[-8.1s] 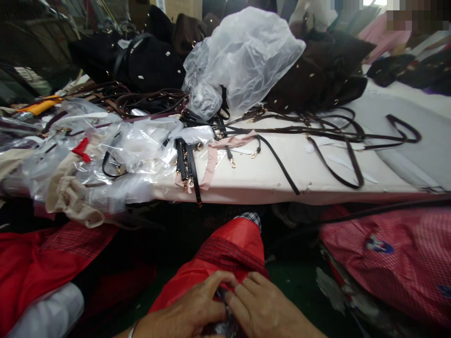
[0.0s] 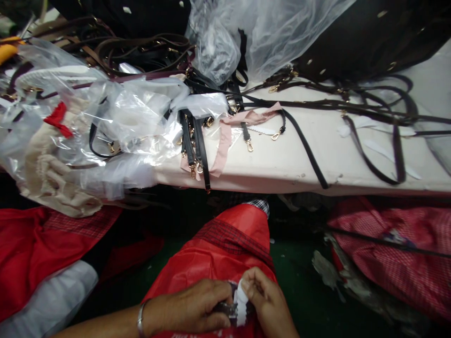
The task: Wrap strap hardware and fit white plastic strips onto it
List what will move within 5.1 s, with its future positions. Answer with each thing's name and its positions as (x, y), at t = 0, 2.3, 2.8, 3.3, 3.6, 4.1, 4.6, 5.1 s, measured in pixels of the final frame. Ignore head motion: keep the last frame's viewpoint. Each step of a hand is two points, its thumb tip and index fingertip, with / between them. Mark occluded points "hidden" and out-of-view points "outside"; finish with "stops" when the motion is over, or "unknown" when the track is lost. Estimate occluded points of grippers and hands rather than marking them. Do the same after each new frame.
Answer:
white serrated plastic strip: (241, 300) (244, 268) (246, 265) (249, 282) (252, 270) (240, 268) (246, 239) (264, 231)
coiled dark strap in clear plastic wrap: (231, 308) (237, 293) (241, 292) (241, 296) (245, 296) (237, 292) (248, 273) (262, 264)
left hand: (232, 327)/(231, 316) (247, 293)/(250, 287) (248, 291)/(251, 289) (248, 294)/(250, 285) (250, 283)/(250, 294) (242, 285)/(234, 297) (253, 255)/(261, 260) (265, 257)/(271, 247)
right hand: (243, 279)/(244, 291) (246, 248)/(245, 255) (249, 248)/(248, 254) (264, 274)/(258, 280) (260, 258)/(257, 262) (241, 254)/(241, 260) (255, 266)/(263, 241) (276, 251)/(284, 233)

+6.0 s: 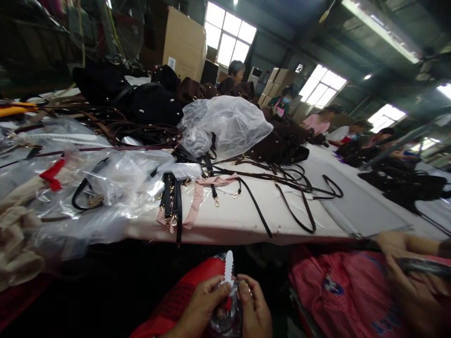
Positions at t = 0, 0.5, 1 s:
coiled dark strap in clear plastic wrap: (227, 312) (228, 306) (223, 300)
left hand: (232, 284)/(236, 288) (229, 279)/(231, 288) (225, 274)/(227, 282)
right hand: (244, 281)/(238, 279) (396, 272)/(355, 261) (268, 277)/(267, 270)

